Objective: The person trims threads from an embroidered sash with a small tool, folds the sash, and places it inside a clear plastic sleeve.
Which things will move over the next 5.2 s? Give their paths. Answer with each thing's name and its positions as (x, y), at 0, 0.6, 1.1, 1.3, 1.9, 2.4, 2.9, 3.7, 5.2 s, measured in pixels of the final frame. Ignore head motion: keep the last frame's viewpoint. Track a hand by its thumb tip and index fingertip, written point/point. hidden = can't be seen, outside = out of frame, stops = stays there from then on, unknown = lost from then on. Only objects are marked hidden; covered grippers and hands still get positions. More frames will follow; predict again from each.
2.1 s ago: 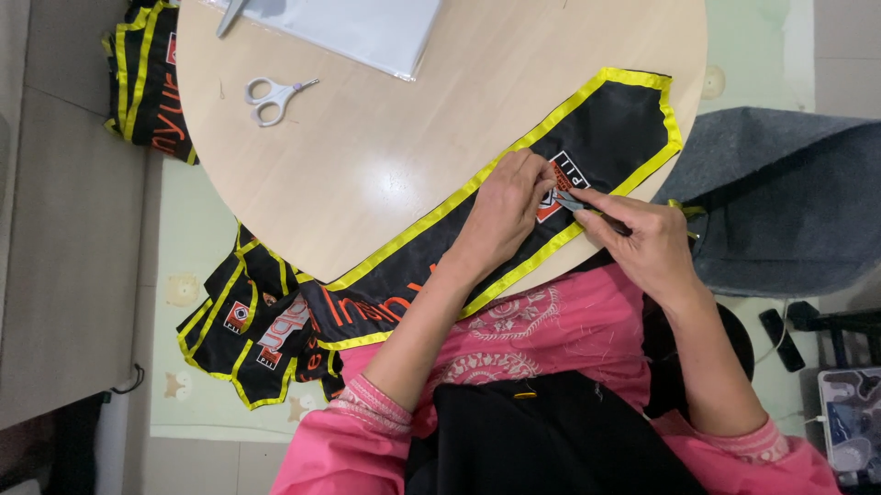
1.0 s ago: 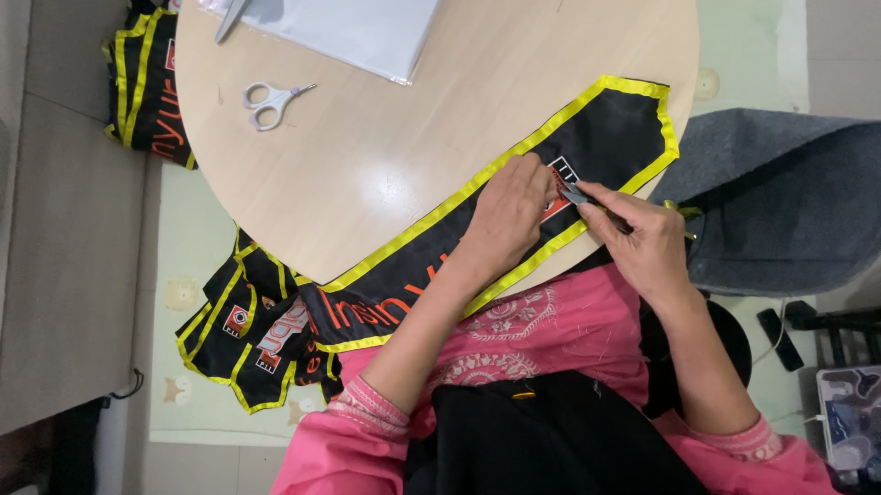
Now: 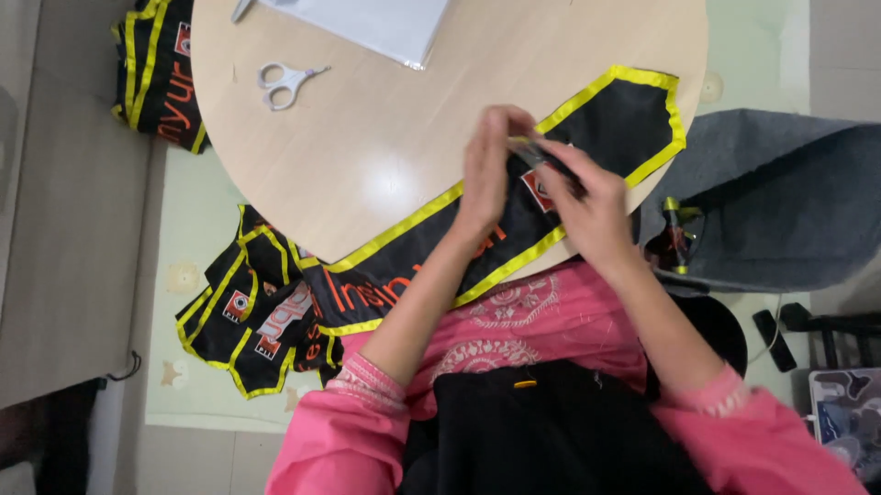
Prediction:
black embroidered sash with yellow trim: (440, 250) (436, 251) (468, 185) (473, 188) (456, 179) (440, 184) (434, 195) (443, 205) (496, 244)
black thread snips: (553, 165) (638, 91) (596, 107) (587, 138) (755, 25) (539, 109) (566, 87) (595, 106) (538, 222)
left hand: (493, 111)/(528, 122) (380, 234)/(372, 245) (423, 177)/(398, 158) (410, 169)/(405, 140) (425, 186)/(402, 135) (429, 183)/(403, 132) (467, 306)/(467, 233) (444, 233)/(469, 192) (492, 191)/(471, 174)
right hand: (537, 168)/(535, 142) (626, 85)/(627, 68) (582, 106)/(581, 79) (563, 138)/(560, 112) (731, 18)/(745, 3) (509, 112)/(513, 84) (542, 87)/(548, 67) (563, 115)/(564, 82) (520, 215)/(529, 193)

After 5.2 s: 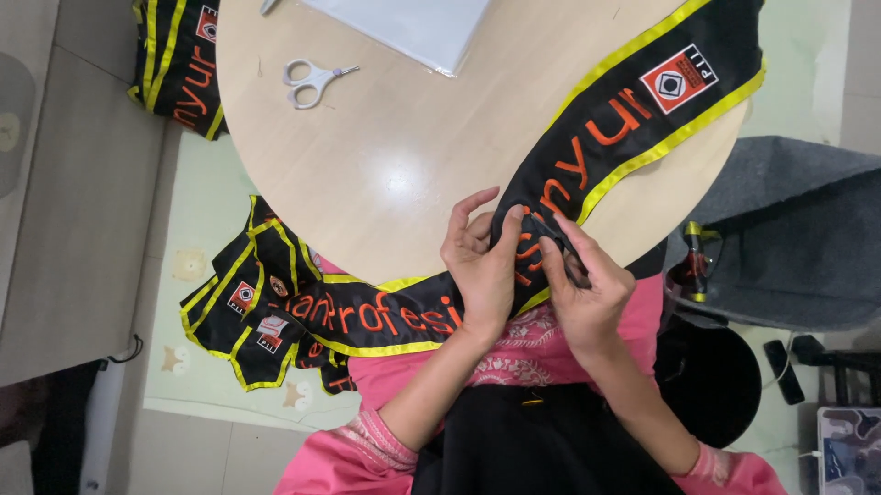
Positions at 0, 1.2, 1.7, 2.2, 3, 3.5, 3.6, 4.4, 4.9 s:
black embroidered sash with yellow trim: (518, 268) (520, 268) (520, 268) (519, 270) (526, 273) (498, 247) (490, 238) (487, 203) (489, 211)
black thread snips: (564, 250) (568, 254) (569, 254) (569, 257) (578, 254) (589, 141) (598, 129) (703, 73) (629, 88)
left hand: (517, 213)/(497, 193) (520, 216)/(494, 202) (522, 215)/(496, 201) (521, 210)/(494, 195) (540, 216)/(514, 202) (563, 162)/(561, 141) (536, 205)/(510, 141) (497, 188)/(517, 155) (440, 238)/(438, 191)
right hand: (546, 241)/(557, 219) (552, 241)/(563, 221) (554, 239)/(565, 219) (550, 243)/(562, 222) (561, 234)/(571, 213) (578, 134)/(578, 118) (581, 122)/(584, 107) (689, 64)/(696, 46) (610, 78)/(608, 64)

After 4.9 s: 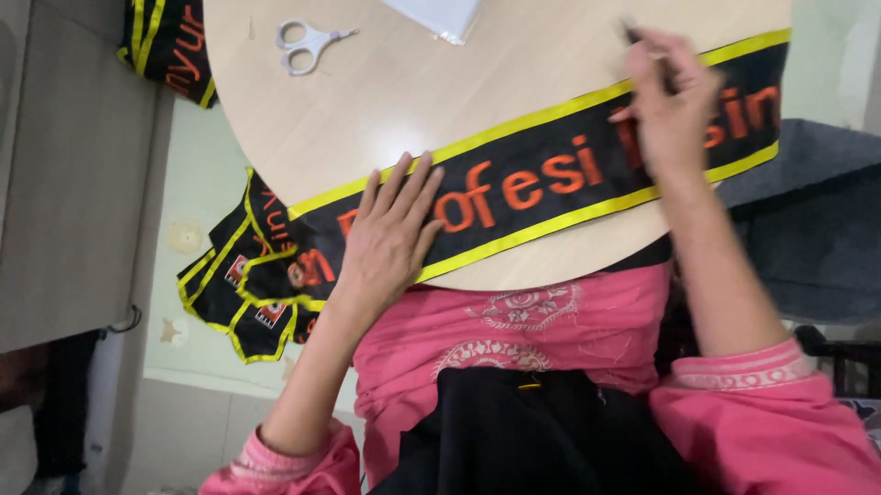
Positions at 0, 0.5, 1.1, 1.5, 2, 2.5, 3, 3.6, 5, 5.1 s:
black embroidered sash with yellow trim: (496, 193) (520, 167) (522, 170) (529, 171) stops
black thread snips: (654, 62) (772, 12) (696, 33) (697, 35) (585, 166) (568, 187) stops
left hand: (443, 220)/(442, 170) (513, 179)/(519, 129) (485, 216)/(477, 157) (524, 194)/(507, 202) (516, 192)/(513, 191) (514, 189)/(514, 190) (514, 187)/(511, 187) (514, 191)/(510, 192) (511, 202)/(514, 195) (511, 202)/(514, 195)
right hand: (634, 51)/(632, 34) outside/(752, 2) (684, 33)/(676, 19) (686, 36)/(678, 18) (563, 174)/(562, 147) (550, 190)/(541, 171) (556, 203)/(549, 180) (551, 203)/(545, 178) (552, 196)/(544, 173) (552, 194)/(544, 173)

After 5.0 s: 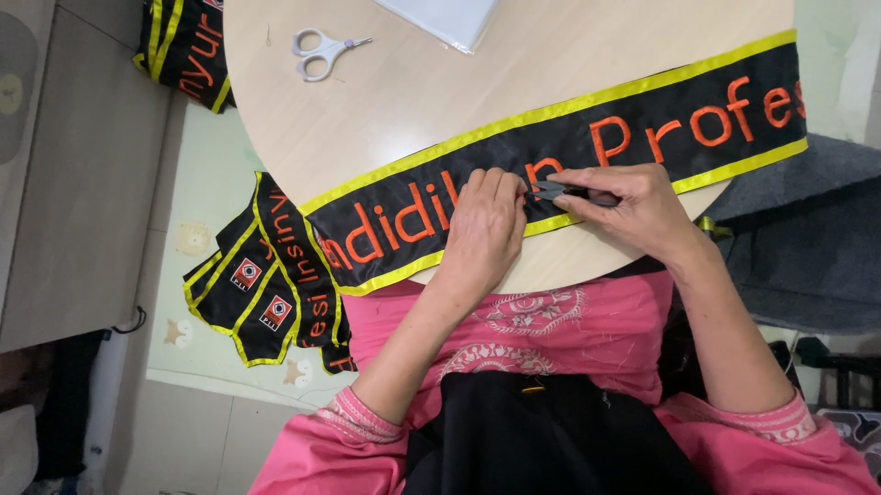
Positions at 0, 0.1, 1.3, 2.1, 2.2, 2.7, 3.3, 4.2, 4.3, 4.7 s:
black embroidered sash with yellow trim: (540, 172) (540, 172) (541, 171) (546, 177) (546, 169) (539, 173) (534, 178) (520, 183) stops
black thread snips: (575, 194) (576, 194) (575, 202) (587, 181) (599, 164) (584, 131) (649, 109) (653, 100) (655, 97) (648, 87)
left hand: (518, 205)/(520, 199) (518, 205)/(520, 199) (524, 194)/(522, 200) (486, 205)/(489, 218) (496, 233)/(486, 204) (515, 247)/(505, 187) (537, 221)/(516, 161) (294, 203)/(268, 183) (294, 206)/(309, 203) (276, 220)/(273, 210)
right hand: (557, 200)/(550, 177) (557, 198)/(550, 177) (556, 210)/(550, 189) (563, 184)/(560, 166) (579, 171)/(578, 147) (565, 133)/(565, 110) (632, 109)/(634, 83) (633, 95)/(633, 79) (634, 96)/(636, 77) (634, 84)/(635, 67)

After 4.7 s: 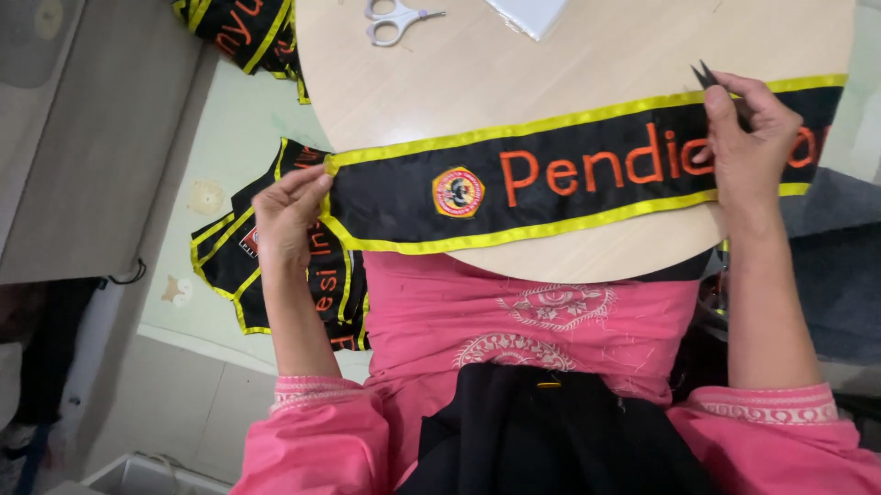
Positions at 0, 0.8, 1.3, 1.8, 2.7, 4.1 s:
black thread snips: (721, 96) (642, 58) (640, 60) (641, 58) (598, 124) (674, 63)
left hand: (329, 180)/(326, 169) (454, 183)/(453, 150) (536, 211)/(539, 218) (496, 156)/(495, 145) (482, 192)/(484, 162) (590, 225)/(623, 192)
right hand: (709, 91)/(709, 76) (627, 62)/(632, 40) (627, 62)/(635, 37) (624, 59)/(635, 37) (562, 134)/(565, 100) (647, 61)/(661, 38)

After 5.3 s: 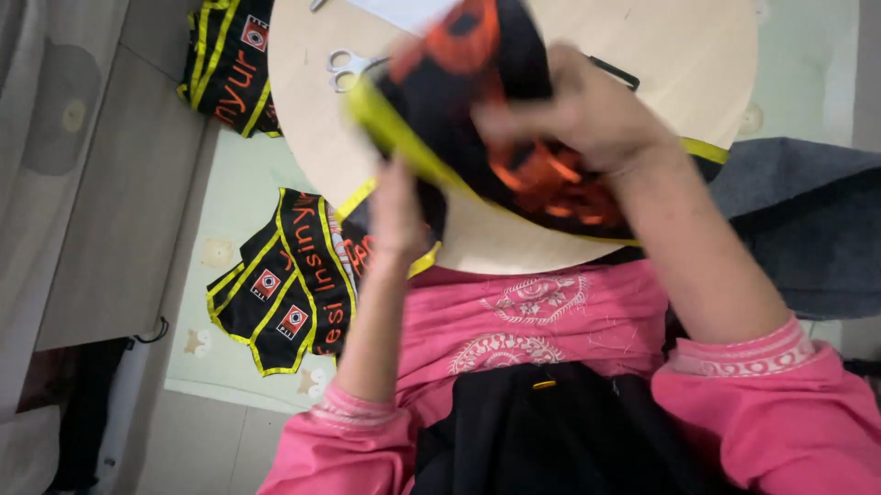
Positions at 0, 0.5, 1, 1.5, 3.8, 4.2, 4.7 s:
black embroidered sash with yellow trim: (496, 124) (509, 173) (617, 162) (581, 188) (611, 186) (572, 133) (558, 149)
left hand: (428, 161)/(437, 135) (505, 208)/(508, 186) (541, 195)/(548, 154) (502, 254)/(493, 156) (404, 291)/(393, 279) (333, 213)/(326, 209) (310, 240)/(302, 244)
right hand: (487, 136)/(485, 123) (558, 104)/(534, 70) unknown

